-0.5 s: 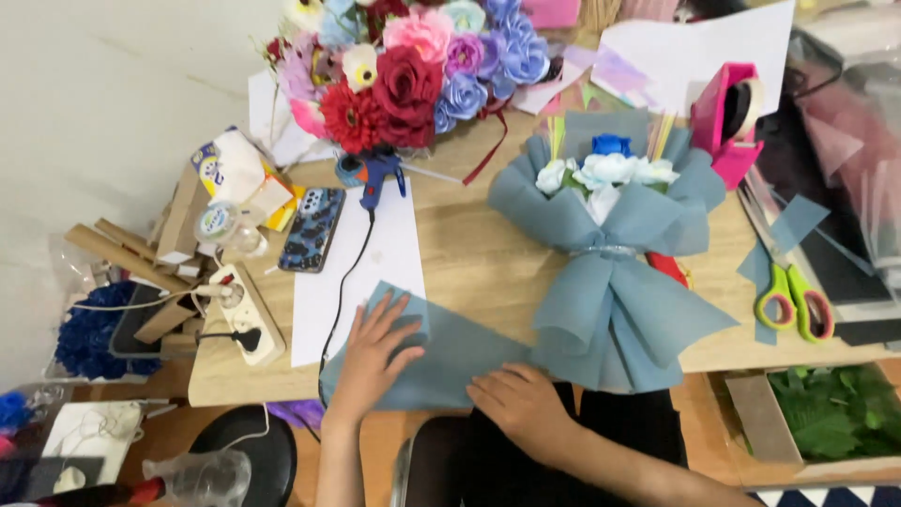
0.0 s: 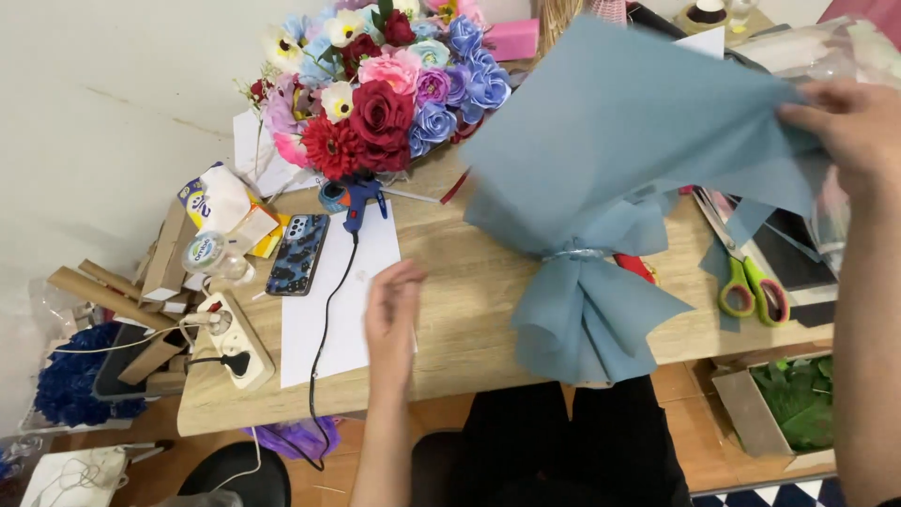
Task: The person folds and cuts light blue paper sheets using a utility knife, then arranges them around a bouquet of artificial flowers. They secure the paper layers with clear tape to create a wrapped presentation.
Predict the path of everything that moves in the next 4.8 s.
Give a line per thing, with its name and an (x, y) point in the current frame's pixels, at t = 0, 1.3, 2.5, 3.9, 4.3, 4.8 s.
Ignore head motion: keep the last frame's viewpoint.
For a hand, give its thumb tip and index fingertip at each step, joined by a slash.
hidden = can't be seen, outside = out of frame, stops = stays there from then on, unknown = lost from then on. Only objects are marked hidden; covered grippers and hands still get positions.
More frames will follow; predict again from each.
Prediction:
light blue paper sheet: (633, 127) (783, 196) stops
blue paper-wrapped flower bouquet: (580, 253) (577, 236) (558, 72) outside outside outside
left hand: (416, 289)/(414, 269) (561, 242)/(534, 255) (519, 154)/(462, 110) outside outside outside
right hand: (777, 116)/(790, 99) (624, 249)/(618, 273) (560, 148)/(568, 143) outside outside (659, 2)/outside

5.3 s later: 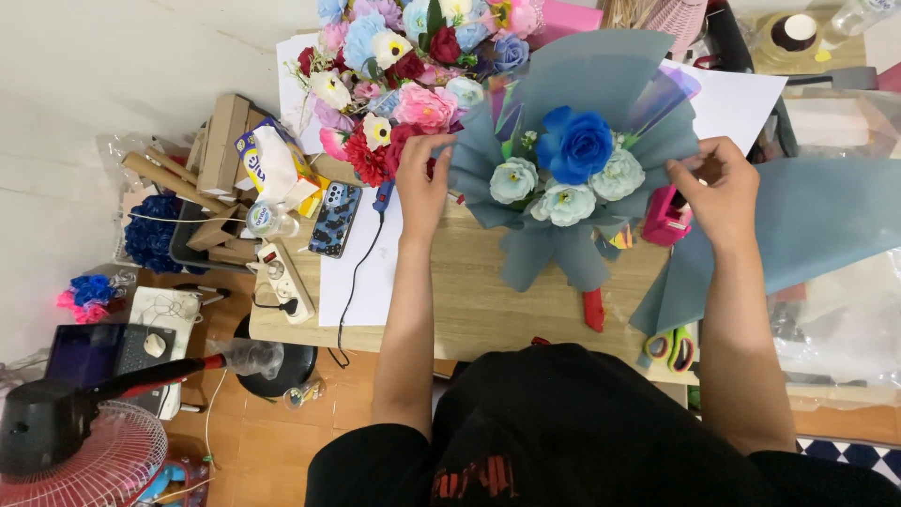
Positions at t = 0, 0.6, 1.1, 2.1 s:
blue paper-wrapped flower bouquet: (570, 166) (556, 177) (559, 186) (529, 193)
left hand: (446, 150)/(454, 140) (467, 123)/(432, 58) (507, 162)/(508, 64) (579, 139)/(567, 138)
right hand: (672, 163)/(691, 168) (662, 163)/(686, 179) (671, 162)/(668, 163) (622, 215)/(646, 219)

